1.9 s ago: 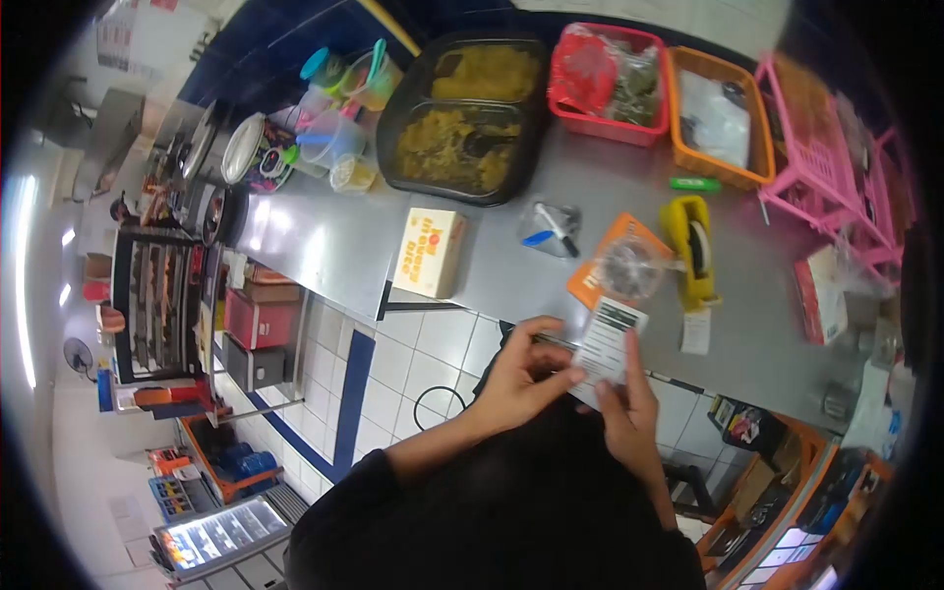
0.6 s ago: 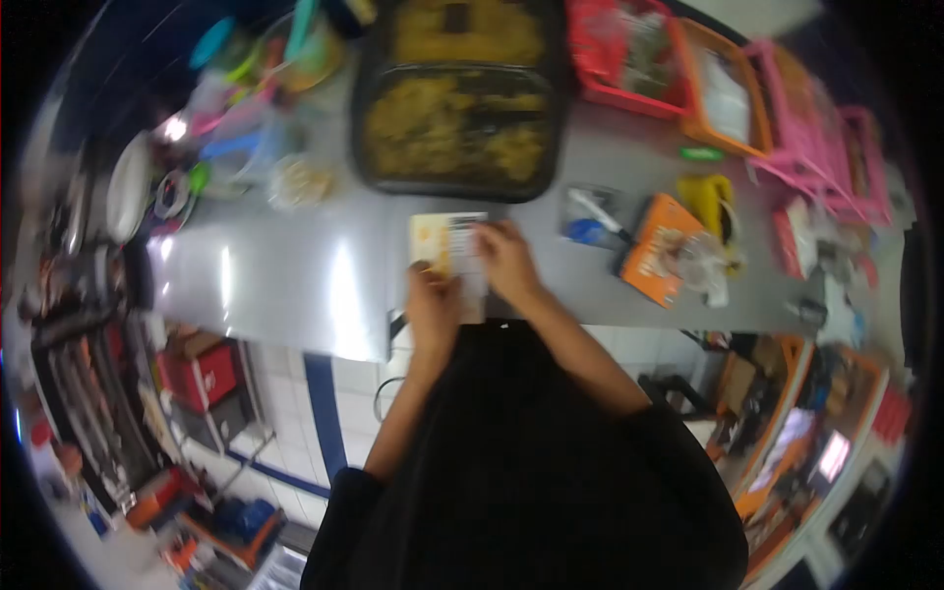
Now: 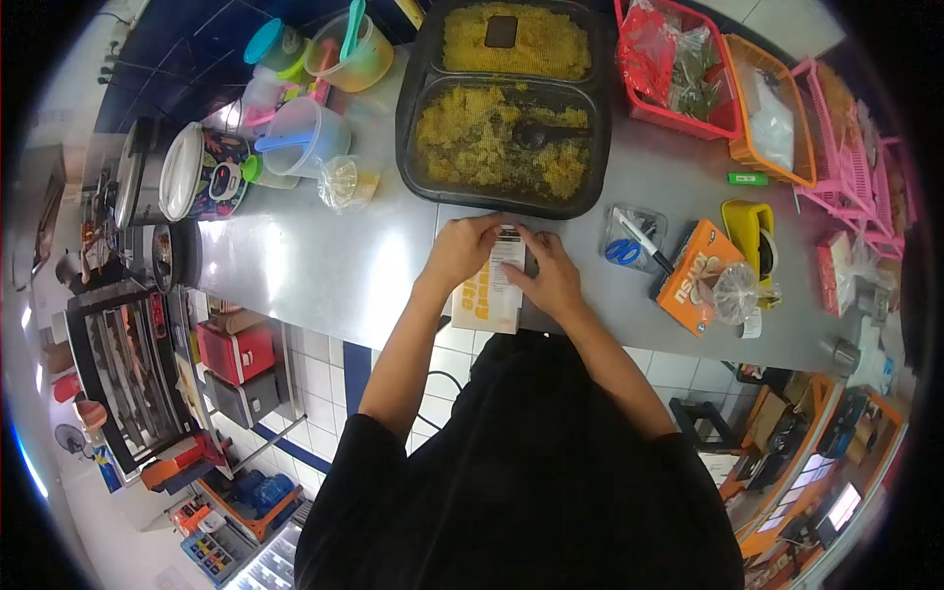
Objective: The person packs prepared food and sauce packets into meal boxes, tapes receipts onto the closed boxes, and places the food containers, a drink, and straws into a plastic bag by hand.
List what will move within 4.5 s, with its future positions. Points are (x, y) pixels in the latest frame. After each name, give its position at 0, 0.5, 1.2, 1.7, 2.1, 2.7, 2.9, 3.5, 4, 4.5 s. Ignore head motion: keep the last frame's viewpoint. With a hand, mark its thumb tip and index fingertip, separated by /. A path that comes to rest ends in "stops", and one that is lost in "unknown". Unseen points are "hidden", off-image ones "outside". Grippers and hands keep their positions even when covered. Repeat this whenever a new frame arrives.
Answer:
white printed receipt: (507, 257) (506, 261) (527, 268) (486, 260) (520, 259) (518, 264) (508, 267) (505, 267) (505, 267) (463, 248)
white and yellow meal box: (487, 283) (487, 284) (489, 274) (489, 274) (489, 274) (489, 274) (489, 274) (489, 274) (489, 274) (445, 259)
left hand: (498, 230)/(496, 220) (482, 244)/(492, 229) (749, 403)/(748, 389) (781, 295)/(776, 293) (747, 320)/(743, 318) (522, 298)/(506, 304) (511, 312)/(487, 319) (505, 341)/(504, 318) (373, 213)/(324, 220) (406, 217)/(359, 199)
right hand: (508, 270)/(519, 225) (507, 270)/(517, 222) (533, 310)/(522, 285) (508, 299)/(496, 289) (538, 300)/(526, 282) (539, 292)/(520, 277) (520, 301)/(517, 276) (666, 257)/(668, 243) (565, 317)/(573, 304) (468, 280)/(483, 247)

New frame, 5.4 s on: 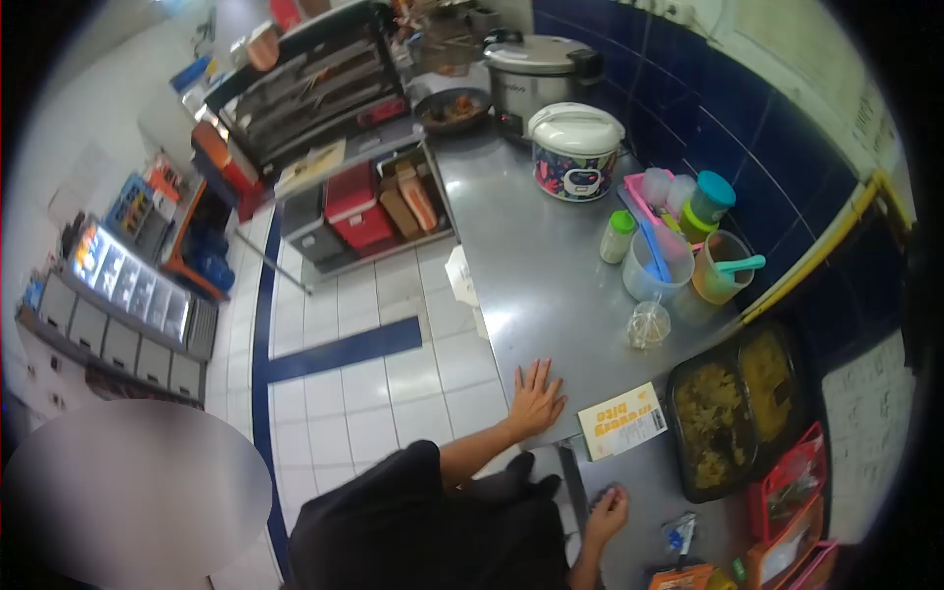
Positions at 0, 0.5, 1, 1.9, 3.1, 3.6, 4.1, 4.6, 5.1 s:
left hand: (563, 397)/(557, 377) (534, 399)/(536, 385) (311, 192)/(333, 192) (284, 174)/(281, 171) (283, 132)/(284, 130) (286, 133)/(286, 130) (287, 130)/(286, 128) (302, 125)/(303, 121) (334, 106)/(335, 107)
right hand: (611, 492)/(614, 487) (518, 381)/(519, 391) (346, 230)/(355, 241) (308, 148)/(312, 147) (299, 123)/(303, 128) (300, 121)/(303, 125) (300, 113)/(307, 116) (329, 98)/(326, 98) (348, 34)/(354, 34)

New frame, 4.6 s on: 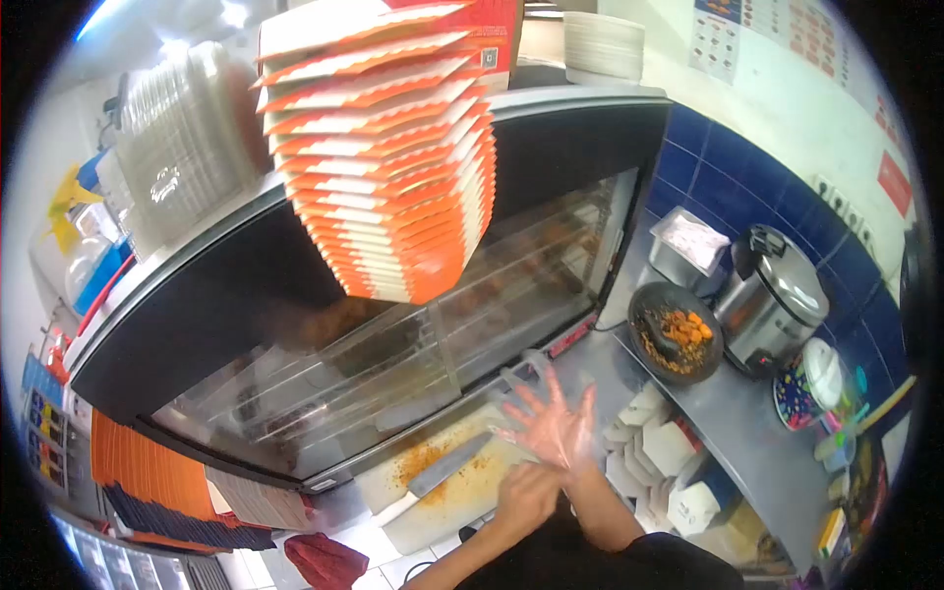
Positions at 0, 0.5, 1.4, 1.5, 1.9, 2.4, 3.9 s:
orange, green and white clamshell box: hidden hidden hidden hidden outside outside (746, 437)
orange, green and white clamshell box: hidden hidden hidden hidden (414, 6) outside (765, 424)
left hand: (558, 483)/(563, 476) (631, 416)/(629, 417) (588, 381)/(578, 372) (545, 370)/(534, 366) (389, 62)/outside outside (739, 405)/(735, 409)
right hand: (597, 387)/(544, 369) (721, 227)/(701, 216) (693, 291)/(689, 293) (684, 272)/(681, 272) (650, 169)/(631, 154) (459, 24)/(424, 10) (757, 472)/(748, 477)

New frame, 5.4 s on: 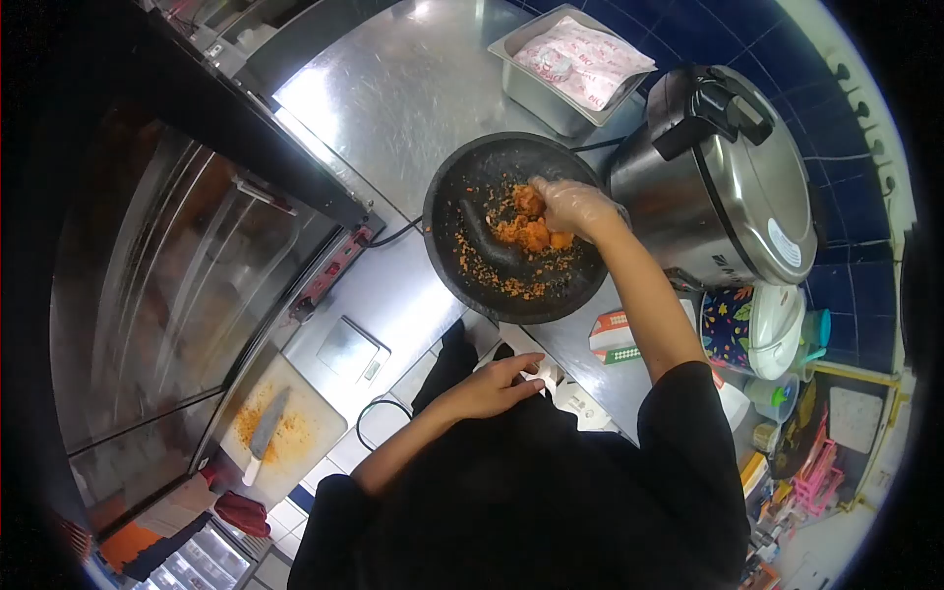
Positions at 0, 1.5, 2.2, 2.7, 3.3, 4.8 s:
orange, green and white clamshell box: (637, 333) (637, 333) (655, 325) (629, 345) (609, 350) (634, 349)
pair of brown fried food pieces: (528, 202) (643, 292) (685, 325) (661, 334) stops
orange fried nuggets: (559, 236) (559, 236) (559, 236) (559, 236) (559, 236) (730, 400)
left hand: (541, 384)/(543, 356) (587, 362)/(577, 348) (630, 341)/(626, 340) (601, 389)/(604, 379) (594, 370)/(587, 370) (604, 377)/(598, 379)
right hand: (557, 216)/(541, 179) (673, 289)/(660, 279) (706, 333)/(701, 326) (538, 221)/(539, 210) (659, 320)/(661, 319) (729, 409)/(737, 395)

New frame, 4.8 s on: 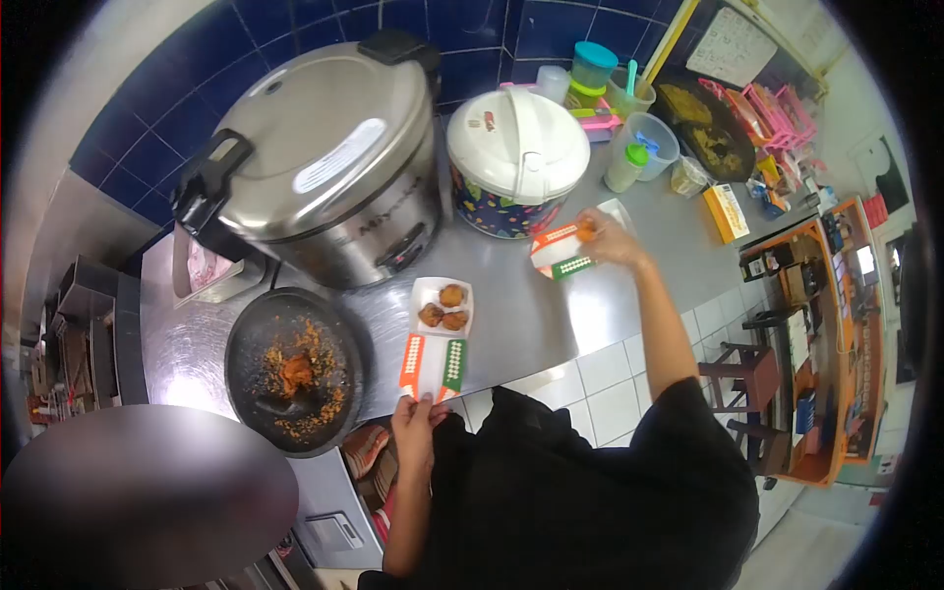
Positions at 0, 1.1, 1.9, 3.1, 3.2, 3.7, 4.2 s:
orange, green and white clamshell box: (437, 339) (441, 320) (441, 320) (441, 320) (441, 320) (450, 315) (553, 296)
orange, green and white clamshell box: (581, 242) (581, 242) (581, 242) (581, 242) (581, 242) (581, 242) (661, 274)
pair of brown fried food pieces: (443, 305) (443, 305) (443, 305) (443, 305) (443, 305) (453, 283) (555, 269)
brown fried food piece: (454, 320) (454, 320) (454, 320) (454, 320) (454, 320) (480, 294) hidden
orange fried nuggets: (587, 232) hidden hidden (634, 223) (634, 223) (634, 223) (671, 253)
left hand: (426, 395)/(426, 400) (396, 589)/outside outside outside/(348, 556) (324, 581)/(343, 536) (418, 322)/(427, 330) (529, 309)/(532, 309)
right hand: (581, 249)/(574, 228) (427, 567)/(416, 572) outside (445, 555)/(448, 537) (497, 503)/(514, 494) (637, 247)/(621, 264) (692, 267)/(687, 270)

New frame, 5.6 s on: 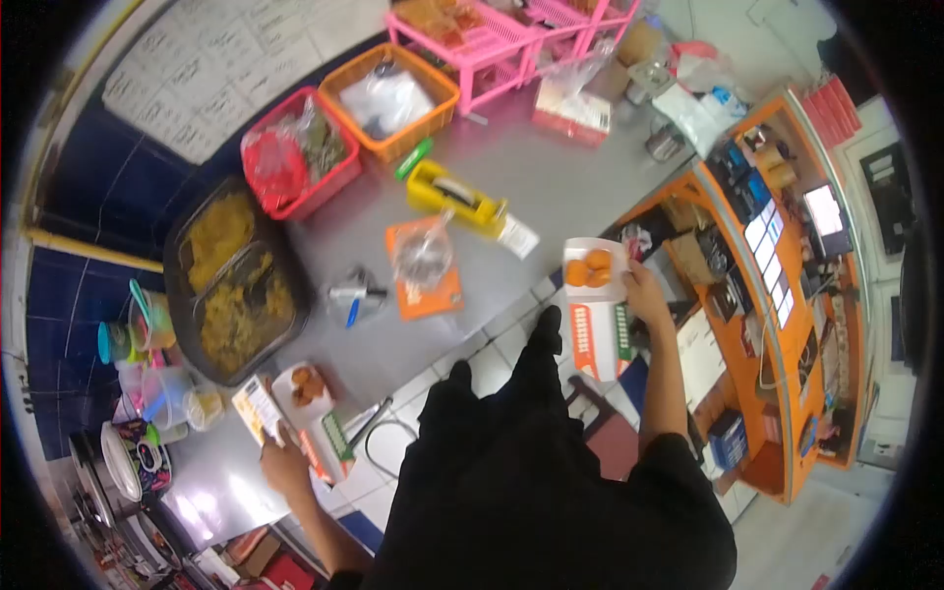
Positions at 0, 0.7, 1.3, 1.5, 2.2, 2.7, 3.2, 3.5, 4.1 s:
orange, green and white clamshell box: (597, 307) (544, 198) stops
brown fried food piece: (314, 389) hidden hidden hidden hidden hidden hidden hidden (310, 418)
orange fried nuggets: (588, 268) (518, 179) stops
green bag of sauce packets: hidden hidden hidden hidden (487, 82) (564, 139) (552, 203) (538, 260) (480, 382)
small orange sauce packet: hidden hidden hidden hidden hidden hidden (572, 133) (530, 151) hidden
left hand: (280, 423)/(264, 428) (529, 324)/(509, 340) (577, 332)/(562, 348) (580, 324)/(565, 336) (572, 266)/(554, 269) (543, 128)/(540, 144) (520, 213)/(523, 204) (518, 277)/(518, 256) (446, 408)/(451, 390)
right hand: (626, 275)/(623, 271) (461, 73)/(458, 64) (439, 66)/(435, 53) (443, 63)/(439, 50) (494, 87)/(492, 78) (581, 150)/(580, 146) (580, 129)/(570, 127) (538, 144)/(534, 141) (495, 365)/(491, 357)

